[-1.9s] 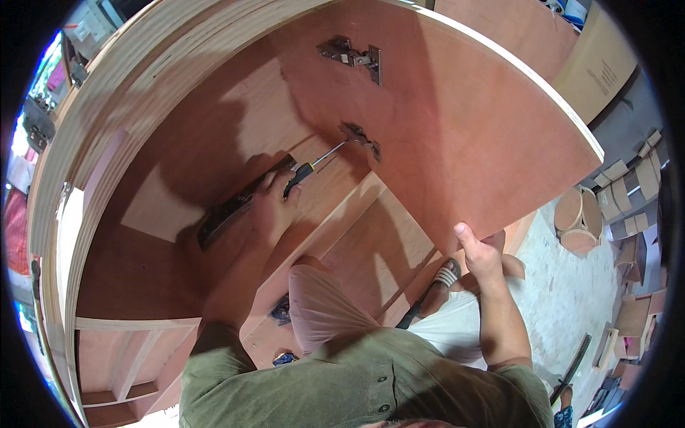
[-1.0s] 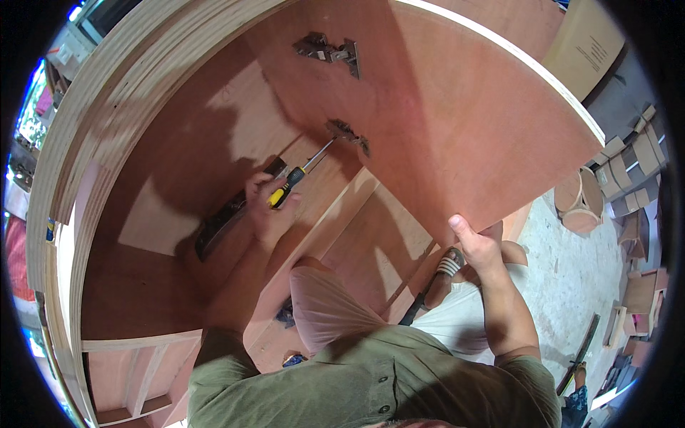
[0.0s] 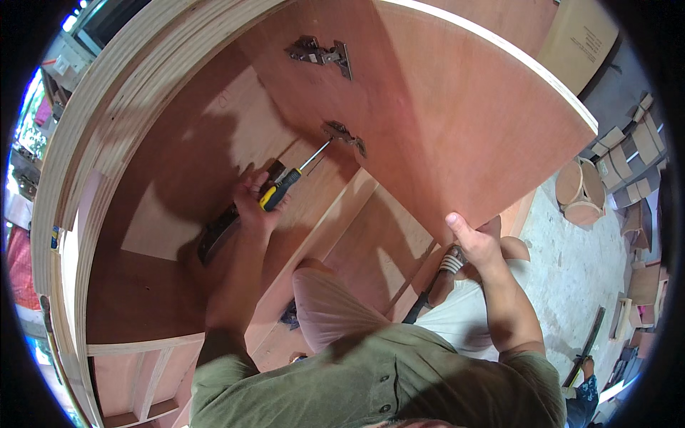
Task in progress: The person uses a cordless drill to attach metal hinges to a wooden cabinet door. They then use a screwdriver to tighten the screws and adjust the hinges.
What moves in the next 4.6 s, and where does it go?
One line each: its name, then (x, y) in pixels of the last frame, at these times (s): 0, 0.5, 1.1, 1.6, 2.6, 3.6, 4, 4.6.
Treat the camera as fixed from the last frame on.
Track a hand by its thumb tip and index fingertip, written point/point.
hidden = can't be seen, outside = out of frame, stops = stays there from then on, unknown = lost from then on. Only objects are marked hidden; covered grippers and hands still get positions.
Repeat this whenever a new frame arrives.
black and yellow screwdriver: (293, 175) (296, 175) (297, 175) (290, 179) (248, 118) (244, 107) (248, 106) (238, 102)
left hand: (266, 178)/(274, 173) (289, 191)/(284, 178) (284, 181)/(289, 184) (278, 188)/(277, 186) (232, 134)/(236, 133) (223, 121)/(227, 122) (215, 123)/(226, 118) (176, 121)/(185, 102)

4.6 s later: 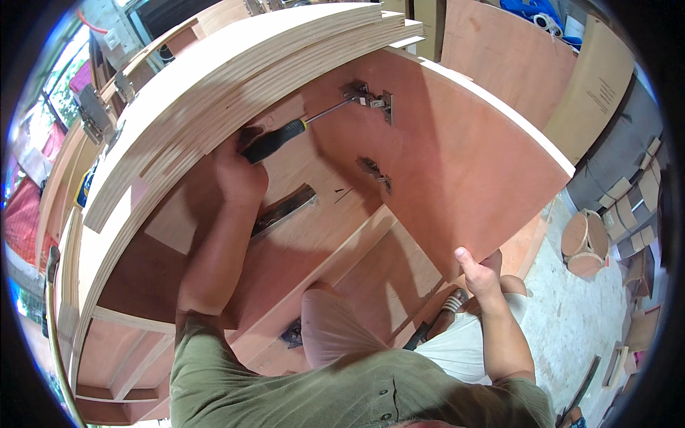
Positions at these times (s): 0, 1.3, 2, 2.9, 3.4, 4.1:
black and yellow screwdriver: (299, 126) (291, 139) (299, 130) (300, 129) (296, 127) (296, 125)
left hand: (242, 128)/(252, 114) (278, 154)/(278, 147) (285, 146)/(283, 135) (287, 151)/(283, 129) (284, 143)/(276, 135) (285, 138)/(279, 136)

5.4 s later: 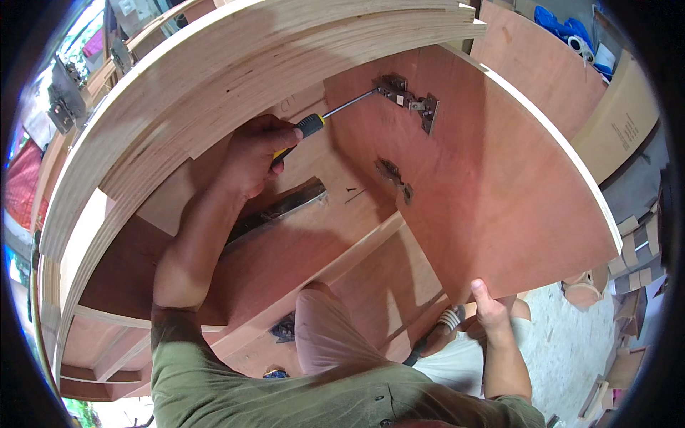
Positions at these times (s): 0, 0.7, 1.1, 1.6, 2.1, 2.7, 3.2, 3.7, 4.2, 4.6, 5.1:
black and yellow screwdriver: (314, 123) (318, 126) (314, 119) (332, 194) stops
left hand: (299, 130)/(292, 135) (299, 129)/(296, 137) (293, 146)/(289, 133) (318, 208)/(316, 200) (326, 203)/(324, 195) (325, 204)/(322, 196) (329, 205)/(324, 193) (331, 205)/(323, 198) (329, 203)/(324, 199) stops
right hand: (477, 280)/(484, 267) (476, 279)/(489, 255) (481, 273)/(494, 250) (480, 271)/(490, 252) (479, 272)/(490, 254) (480, 273)/(489, 255) (479, 272)/(489, 255) (478, 279)/(490, 257) (480, 283)/(491, 260) (479, 283)/(495, 257) (480, 282)/(498, 253)

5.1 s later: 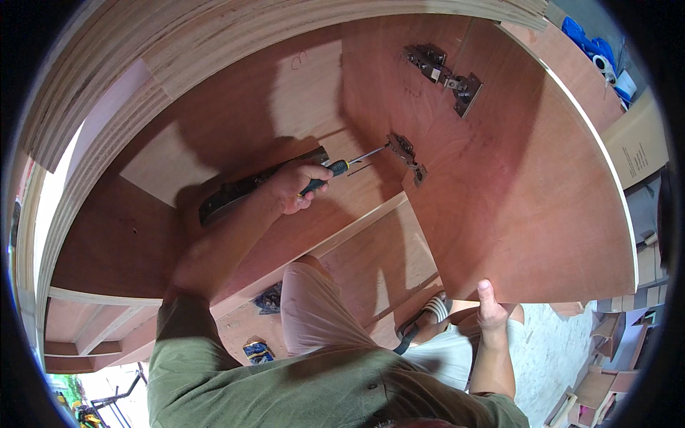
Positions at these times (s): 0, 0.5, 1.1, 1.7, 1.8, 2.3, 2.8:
left hand: (329, 172)/(326, 174) (330, 171)/(328, 174) (336, 167)/(336, 172) (343, 173)/(337, 179) (345, 174)/(339, 179) (342, 180)/(332, 176) (342, 182)/(334, 170)

